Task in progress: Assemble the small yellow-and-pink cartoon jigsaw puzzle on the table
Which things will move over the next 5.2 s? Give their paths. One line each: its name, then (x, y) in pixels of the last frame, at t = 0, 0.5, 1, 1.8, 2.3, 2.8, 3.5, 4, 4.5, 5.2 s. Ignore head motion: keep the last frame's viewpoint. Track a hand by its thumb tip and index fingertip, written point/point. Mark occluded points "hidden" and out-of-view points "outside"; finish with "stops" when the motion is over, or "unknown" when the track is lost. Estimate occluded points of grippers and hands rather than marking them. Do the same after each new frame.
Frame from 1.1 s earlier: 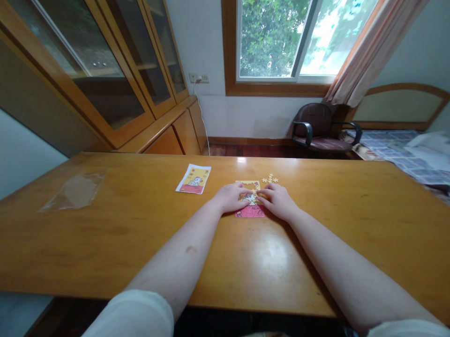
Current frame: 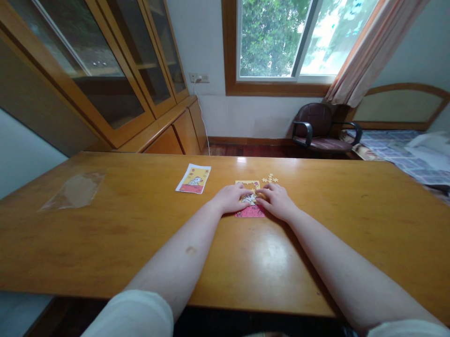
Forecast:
small yellow jigsaw piece: (279, 189) (279, 189) (279, 189) (279, 189) (279, 189) (279, 189) (279, 189) (278, 188) (277, 187) (253, 192)
left hand: (251, 204)/(254, 194) (251, 204)/(254, 194) (251, 205)/(254, 195) (251, 203)/(253, 193) (249, 202)/(251, 193) (250, 205)/(252, 195) (240, 185)/(240, 186) stops
right hand: (256, 199)/(256, 193) (257, 199)/(257, 191) (256, 199)/(257, 191) (257, 197)/(259, 190) (269, 187)/(267, 186) (282, 182)/(279, 190) (286, 186)/(282, 187) (280, 187)/(281, 190) (279, 187)/(279, 188) (257, 199)/(256, 198)

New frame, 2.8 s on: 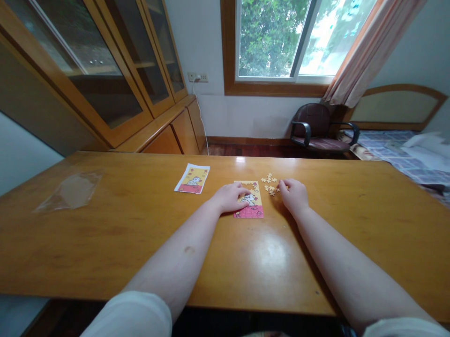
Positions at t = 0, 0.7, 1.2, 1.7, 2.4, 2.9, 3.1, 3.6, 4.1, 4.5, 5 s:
small yellow jigsaw piece: (278, 189) (278, 189) (277, 188) (276, 187) (252, 192) (252, 198) (251, 198) (249, 195) stops
left hand: (249, 204)/(251, 195) (239, 185)/(239, 186) (238, 185)/(239, 187) (239, 186)/(240, 187) (239, 187)/(240, 187) (250, 205)/(250, 200) (250, 207)/(251, 197) (246, 198)/(248, 196) (245, 195)/(246, 194) stops
right hand: (281, 182)/(278, 189) (285, 186)/(281, 187) (278, 187)/(280, 189) (278, 187)/(278, 187) (256, 199)/(255, 198) (254, 209)/(254, 210) (253, 207)/(252, 206) (253, 207)/(250, 201) (251, 210)/(248, 196) stops

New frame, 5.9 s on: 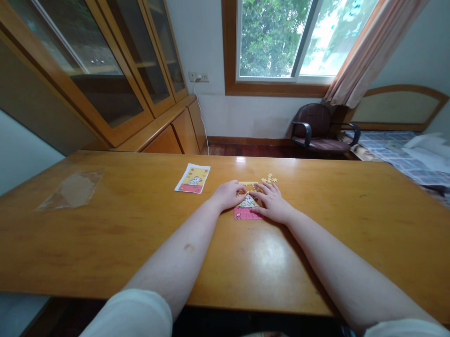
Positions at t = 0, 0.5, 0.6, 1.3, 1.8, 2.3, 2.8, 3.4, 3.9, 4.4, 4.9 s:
small yellow jigsaw piece: hidden hidden hidden (272, 193) (271, 191) (270, 190) (270, 190) (267, 191) (263, 194) (258, 193) (258, 196)
left hand: (246, 196)/(245, 195) (246, 196)/(246, 195) (246, 196)/(246, 196) (243, 190)/(244, 191) (243, 189)/(244, 191) (243, 189)/(243, 191) (242, 189)/(244, 191) (242, 188)/(243, 190) (238, 184)/(239, 187) stops

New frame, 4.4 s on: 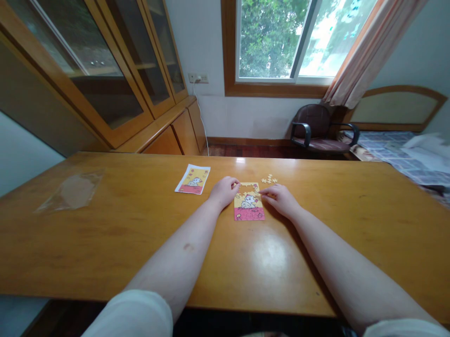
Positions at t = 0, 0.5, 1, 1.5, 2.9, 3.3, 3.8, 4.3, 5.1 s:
small yellow jigsaw piece: (258, 194) (258, 197) (253, 198) (256, 201) (277, 194) stops
right hand: (263, 196)/(259, 195) (261, 196)/(262, 197) (256, 202)/(255, 202) (260, 204)/(256, 201) (288, 185)/(281, 183) (279, 186)/(278, 187) (274, 189)/(270, 188) (270, 192)/(270, 191) (264, 196)/(267, 195)

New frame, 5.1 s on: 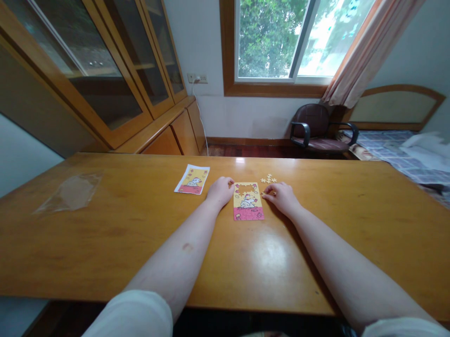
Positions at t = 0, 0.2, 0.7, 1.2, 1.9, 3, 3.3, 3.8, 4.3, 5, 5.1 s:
small yellow jigsaw piece: (263, 195) (263, 195) (264, 194) (264, 194) (264, 194) (264, 194) (264, 194) (263, 193) (262, 196) (253, 194) (244, 195)
right hand: (264, 196)/(266, 194) (264, 195)/(265, 194) (278, 187)/(276, 187) (275, 194)/(275, 194) (270, 193)/(269, 193) (271, 193)/(269, 192) (271, 193)/(271, 195) (264, 196)/(262, 192) (264, 196)/(265, 196) (254, 195)/(251, 195) (246, 196)/(245, 197)

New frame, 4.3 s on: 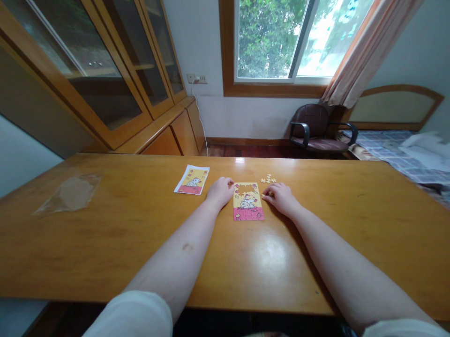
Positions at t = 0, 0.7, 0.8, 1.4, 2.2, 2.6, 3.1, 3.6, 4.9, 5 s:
small yellow jigsaw piece: (262, 196) (253, 194) (244, 196) (244, 196) (241, 191) stops
right hand: (263, 196)/(265, 196) (254, 196)/(251, 195) (246, 197)/(245, 198) (245, 197)/(245, 200) (242, 199)/(240, 198) (242, 200)/(241, 199) (242, 195)/(241, 190) (241, 195)/(240, 192) (250, 186)/(247, 183) (248, 186)/(245, 183)

